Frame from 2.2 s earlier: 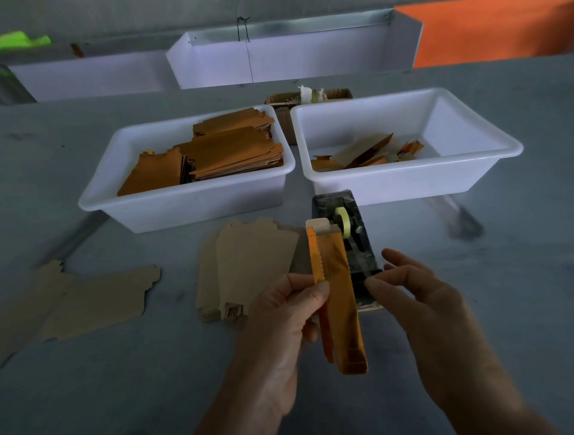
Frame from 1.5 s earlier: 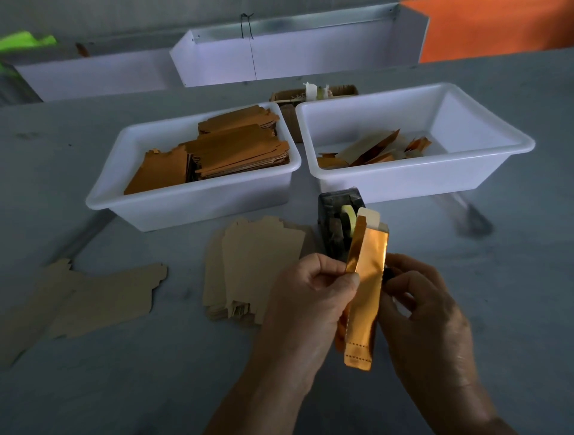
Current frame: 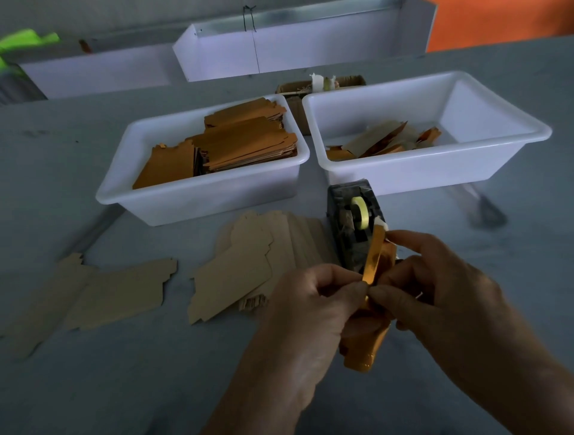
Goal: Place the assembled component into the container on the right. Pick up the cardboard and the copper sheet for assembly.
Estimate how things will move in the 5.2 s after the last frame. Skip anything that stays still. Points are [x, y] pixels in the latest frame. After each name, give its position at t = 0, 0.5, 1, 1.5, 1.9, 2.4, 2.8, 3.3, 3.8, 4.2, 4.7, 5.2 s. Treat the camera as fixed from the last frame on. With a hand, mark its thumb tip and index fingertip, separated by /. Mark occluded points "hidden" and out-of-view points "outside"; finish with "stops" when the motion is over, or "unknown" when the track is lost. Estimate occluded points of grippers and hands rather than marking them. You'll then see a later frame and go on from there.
copper foil cardboard sleeve: [374, 294] [379, 269] [377, 263] [392, 135] [405, 138] stops
copper foil cardboard sleeve: [231, 278] [231, 278] [231, 278] [237, 261] [310, 267] [316, 305] [322, 305] [328, 292] [356, 333] [355, 331] [370, 293] [342, 330]
left hand: [365, 279]/[378, 287] [363, 279]/[378, 285] [340, 272]/[324, 222] [238, 280]/[244, 268] [332, 321]/[323, 333] [329, 300]/[321, 281] [333, 293]/[326, 283] [334, 277]/[345, 303] [357, 311]/[354, 305] [347, 295]/[347, 295] [353, 358]/[352, 327] [341, 305]/[346, 305]
right hand: [365, 292]/[370, 233] [354, 295]/[375, 241] [374, 248]/[361, 237] [421, 118]/[416, 116] [312, 303]/[301, 292] [340, 306]/[330, 313] [346, 303]/[340, 304] [348, 312]/[335, 292] [353, 313]/[334, 278] [353, 311]/[335, 295] [360, 306]/[336, 294] [366, 276]/[366, 274]

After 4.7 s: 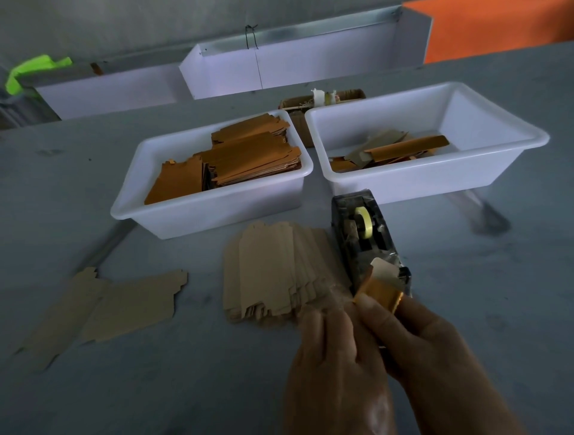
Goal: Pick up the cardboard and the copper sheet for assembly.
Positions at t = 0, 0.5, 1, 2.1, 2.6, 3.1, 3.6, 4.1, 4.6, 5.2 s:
copper foil cardboard sleeve: [375, 300] [349, 336] [367, 304] [363, 293] [382, 283] [380, 303] [374, 313] [380, 312] [388, 273] [377, 303]
left hand: [362, 365]/[359, 335] [348, 312]/[353, 312] [353, 283]/[362, 290] [350, 277]/[362, 275] [376, 264]/[383, 263] [374, 281]/[386, 278] [382, 296]/[385, 295] [385, 299]/[389, 304] [378, 284]/[394, 287] [363, 290]/[360, 267]
right hand: [366, 312]/[343, 301] [371, 283]/[370, 282] [382, 264]/[378, 267] [385, 287]/[389, 298] [386, 289]/[391, 294] [423, 309]/[416, 304] [396, 321]/[365, 263] [374, 301]/[390, 271] [374, 294]/[393, 280] [378, 300]/[358, 279]

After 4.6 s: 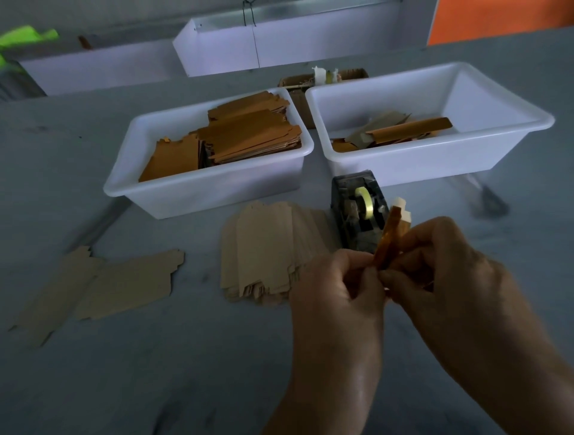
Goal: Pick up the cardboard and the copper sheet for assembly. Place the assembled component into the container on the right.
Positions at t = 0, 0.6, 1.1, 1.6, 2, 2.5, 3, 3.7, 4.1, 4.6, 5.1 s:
copper foil cardboard sleeve: [390, 251] [380, 280] [368, 232] [411, 127] stops
copper foil cardboard sleeve: [265, 248] [265, 248] [265, 248] [269, 246] [270, 247] [278, 253] [293, 259] [262, 234] [289, 248] [294, 267] [300, 268]
copper foil cardboard sleeve: hidden hidden hidden hidden hidden [282, 255] [296, 261] [326, 246] [305, 243] stops
left hand: [380, 262]/[396, 264] [364, 267]/[362, 244] [365, 255]/[324, 230] [288, 279]/[270, 269] [284, 274]/[252, 242] [287, 272]/[254, 244] [297, 278]/[294, 266] [225, 248]/[253, 234] [264, 272]/[285, 264] [317, 263]/[301, 262] [312, 241]/[327, 273]
right hand: [375, 272]/[395, 257] [380, 277]/[360, 257] [374, 223]/[359, 215] [377, 157]/[367, 147] [288, 278]/[290, 260] [276, 271]/[308, 260] [320, 277]/[311, 258] [317, 288]/[324, 253] [320, 290]/[311, 277] [309, 300]/[310, 266] [295, 293]/[293, 233]

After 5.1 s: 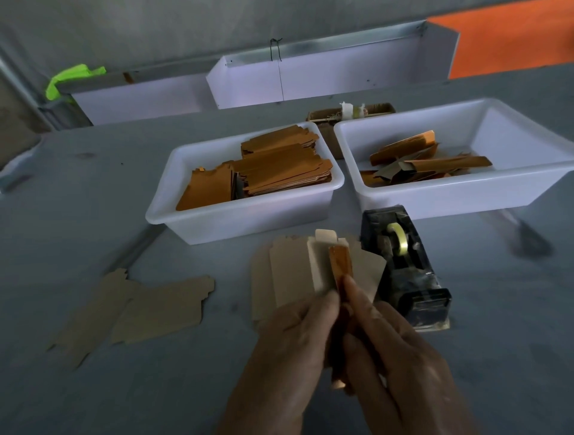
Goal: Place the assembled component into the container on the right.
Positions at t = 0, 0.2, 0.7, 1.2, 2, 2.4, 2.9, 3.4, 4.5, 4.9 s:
copper foil cardboard sleeve: [335, 307] [337, 311] [369, 339] [375, 309] [391, 336] [407, 319] [403, 308] [406, 309] [422, 324] [416, 327]
left hand: [352, 282]/[364, 314] [352, 295]/[357, 318] [371, 321]/[382, 310] [341, 322]/[340, 318] [395, 332]/[390, 340] [393, 307]/[402, 318] [387, 299]/[397, 307] [394, 302]/[403, 311] [417, 312]/[418, 313] [416, 312]/[418, 314]
right hand: [335, 335]/[331, 272] [337, 326]/[342, 276] [366, 330]/[347, 303] [363, 304]/[353, 293] [402, 280]/[398, 284] [424, 289]/[417, 287] [418, 278]/[412, 283] [423, 309]/[426, 320] [454, 335]/[419, 322] [425, 326]/[422, 263]

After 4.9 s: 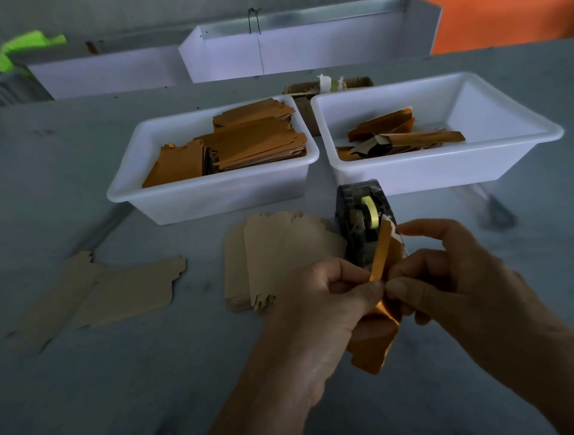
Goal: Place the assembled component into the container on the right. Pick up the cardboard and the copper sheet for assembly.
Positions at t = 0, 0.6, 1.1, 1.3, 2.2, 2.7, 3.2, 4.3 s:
copper foil cardboard sleeve: [380, 294] [384, 287] [386, 280] [378, 295] [376, 136] stops
copper foil cardboard sleeve: [308, 250] [308, 250] [308, 250] [308, 250] [301, 280] [330, 295] [325, 296] [354, 320]
left hand: [383, 281]/[385, 283] [373, 269]/[391, 287] [368, 274]/[377, 282] [357, 268]/[370, 280] [300, 300]/[297, 275] [361, 306]/[336, 286] [340, 289]/[328, 272] [347, 291]/[347, 295]
right hand: [389, 293]/[389, 232] [373, 284]/[390, 240] [363, 298]/[365, 261] [367, 296]/[363, 279] [356, 296]/[372, 248] [337, 314]/[332, 301] [336, 316]/[343, 287] [355, 298]/[341, 276]

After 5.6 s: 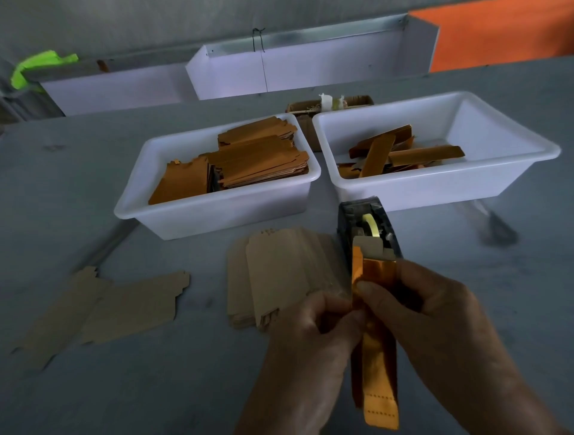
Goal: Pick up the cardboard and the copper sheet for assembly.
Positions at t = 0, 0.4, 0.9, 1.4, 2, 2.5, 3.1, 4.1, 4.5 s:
copper foil cardboard sleeve: [375, 330] [366, 312] [374, 304] [376, 304] [391, 295] [379, 305] [371, 308] [372, 313] [384, 307]
left hand: [365, 303]/[375, 319] [349, 294]/[354, 308] [359, 291]/[367, 303] [363, 294]/[372, 305] [382, 273]/[385, 285] [373, 292]/[377, 297] [372, 299]/[379, 295] [366, 294]/[380, 299] [372, 299]/[394, 308]
right hand: [360, 290]/[358, 295] [398, 276]/[392, 281] [390, 272]/[389, 274] [395, 293]/[400, 306] [390, 299]/[397, 309] [430, 331]/[409, 322] [378, 320]/[364, 290] [359, 313]/[370, 245] [363, 309]/[371, 242]

